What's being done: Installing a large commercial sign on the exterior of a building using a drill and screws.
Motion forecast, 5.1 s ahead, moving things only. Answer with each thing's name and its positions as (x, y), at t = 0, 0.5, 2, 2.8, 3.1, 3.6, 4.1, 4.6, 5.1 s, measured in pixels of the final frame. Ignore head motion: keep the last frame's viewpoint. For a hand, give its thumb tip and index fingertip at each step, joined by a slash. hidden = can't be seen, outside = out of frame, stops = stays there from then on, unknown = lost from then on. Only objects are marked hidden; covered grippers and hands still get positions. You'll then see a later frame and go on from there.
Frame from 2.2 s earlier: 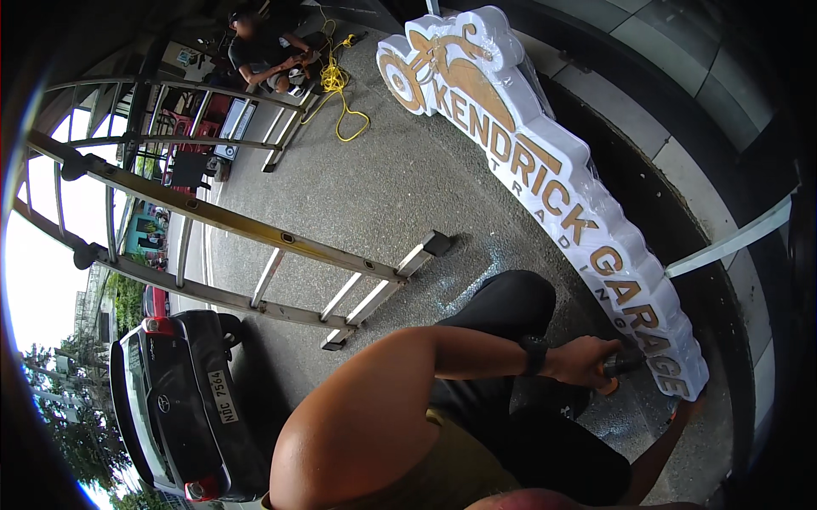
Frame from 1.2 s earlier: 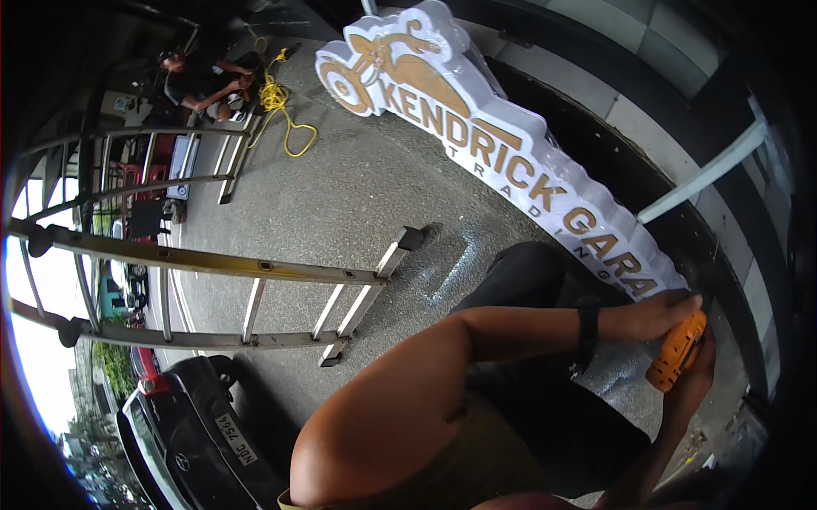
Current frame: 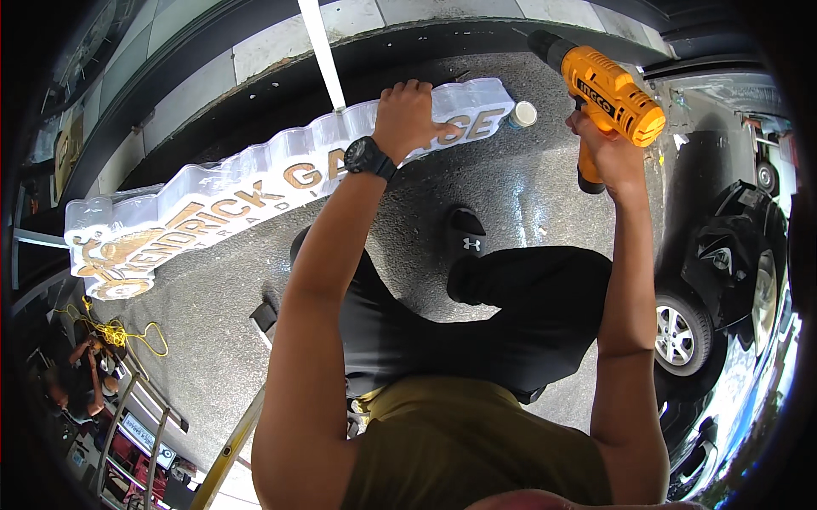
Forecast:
orange cordless drill: (600, 99) (587, 94) (503, 38) stops
left hand: (453, 123)/(429, 88) (456, 118)/(433, 98) (465, 116)/(439, 93) stops
right hand: (574, 119)/(579, 106) (566, 113)/(568, 104) (499, 61)/(495, 55) stops

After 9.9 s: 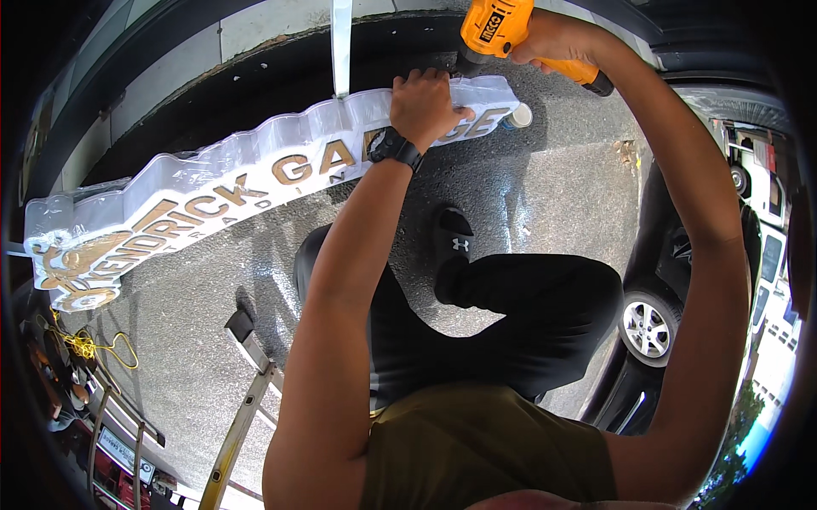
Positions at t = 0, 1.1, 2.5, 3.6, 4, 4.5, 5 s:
orange cordless drill: (513, 34) (549, 137) (548, 149) stops
clear plastic jar of screws: (518, 117) (518, 117) (507, 170) (458, 198) (468, 174) (492, 171) (491, 159)
white round jar lid: (522, 115) (522, 115) (524, 164) (495, 189) (504, 130) stops
left hand: (471, 114)/(441, 84) (464, 117)/(457, 86) (508, 197)/(494, 154) (454, 221)/(456, 185) (471, 196)/(474, 162) (490, 179)/(494, 148) (502, 178)/(493, 147)
right hand: (516, 64)/(509, 49) (546, 151)/(561, 138) (514, 194)/(516, 149) (487, 207)/(483, 174) (502, 143)/(505, 114) (528, 166)/(529, 161) (529, 184)/(523, 178)

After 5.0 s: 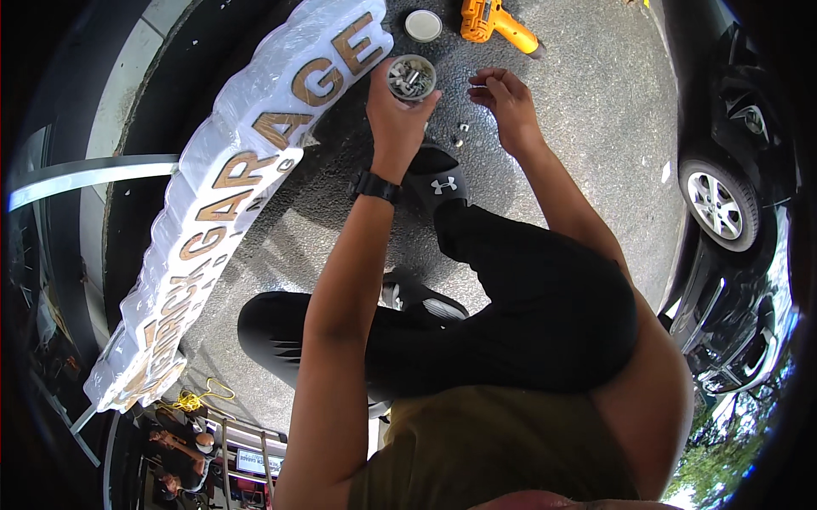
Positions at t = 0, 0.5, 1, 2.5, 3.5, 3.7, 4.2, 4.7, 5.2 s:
small bunch of loose screws and wall plugs: (460, 135) (489, 132) (469, 127) (479, 128) hidden hidden hidden hidden hidden
pale blue wall plug: hidden (415, 123) (415, 123) (406, 137) hidden hidden hidden (379, 112) hidden
left hand: (440, 95)/(404, 63) (429, 93)/(400, 61) (413, 85)/(389, 63) (400, 133)/(413, 132) (391, 133)/(403, 143) (387, 133)/(400, 140) (379, 115)/(380, 115) (397, 107)/(400, 101) (439, 80)/(397, 53)
right hand: (491, 80)/(479, 75) (485, 139)/(493, 125) (462, 127)/(465, 115) (472, 132)/(477, 121) (426, 68)/(429, 55) (429, 66)/(424, 60) (425, 69)/(424, 61) (475, 49)/(469, 40) (424, 35)/(422, 5)

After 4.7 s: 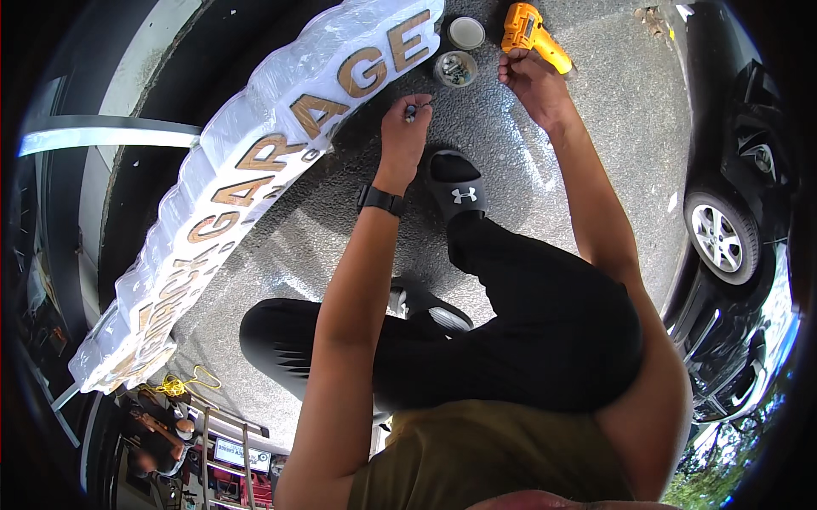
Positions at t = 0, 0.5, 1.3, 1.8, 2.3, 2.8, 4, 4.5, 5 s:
clear plastic jar of screws: (454, 70) (451, 71) (455, 122) (451, 118) (453, 116) (445, 107) (450, 13) (455, 11) (461, 8)
white round jar lid: (466, 33) (461, 34) (455, 105) (469, 103) (470, 97) (483, 77) (473, 54) stops
left hand: (429, 110)/(431, 104) (474, 88)/(434, 56) (461, 152)/(419, 129) (449, 148)/(420, 116) (452, 146)/(418, 123) (453, 137)/(432, 92) (472, 31)/(426, 4) (470, 9)/outside (477, 91)/(478, 86)
right hand: (514, 62)/(509, 53) (462, 42)/(465, 12) (474, 89)/(437, 103) (486, 80)/(454, 98) (485, 71)/(463, 99) (499, 58)/(473, 81) (483, 53)/(482, 68) (495, 88)/(481, 80) (489, 88)/(489, 44)

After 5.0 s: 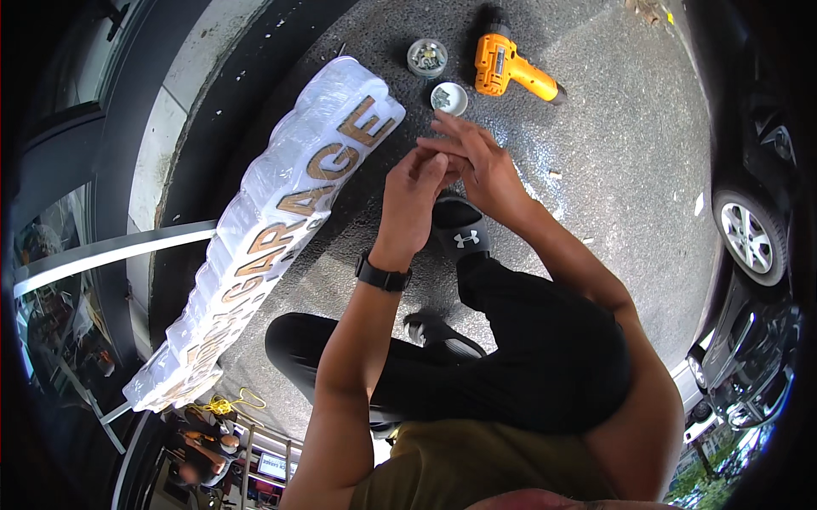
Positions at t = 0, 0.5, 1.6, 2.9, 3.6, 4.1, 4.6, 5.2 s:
orange and black screwdriver: hidden (308, 86) (212, 55) (171, 156) (175, 151) (173, 160) (181, 151) (182, 155)
small metal screw: hidden (362, 250) hidden (291, 111) (291, 113) (290, 113) (294, 110) (255, 155)
left hand: (444, 156)/(449, 146) (366, 252)/(364, 248) (274, 132)/(262, 135) (288, 119)/(289, 114) (287, 120)/(291, 114) (285, 120)/(291, 114) (289, 115)/(294, 111) (316, 133)/(287, 116)
right hand: (456, 150)/(443, 110) (396, 50)/(373, 46) (302, 24)/(289, 5) (223, 108)/(175, 89) (229, 102)/(181, 87) (222, 111)/(177, 91) (221, 110)/(175, 89) (220, 113)/(181, 93)

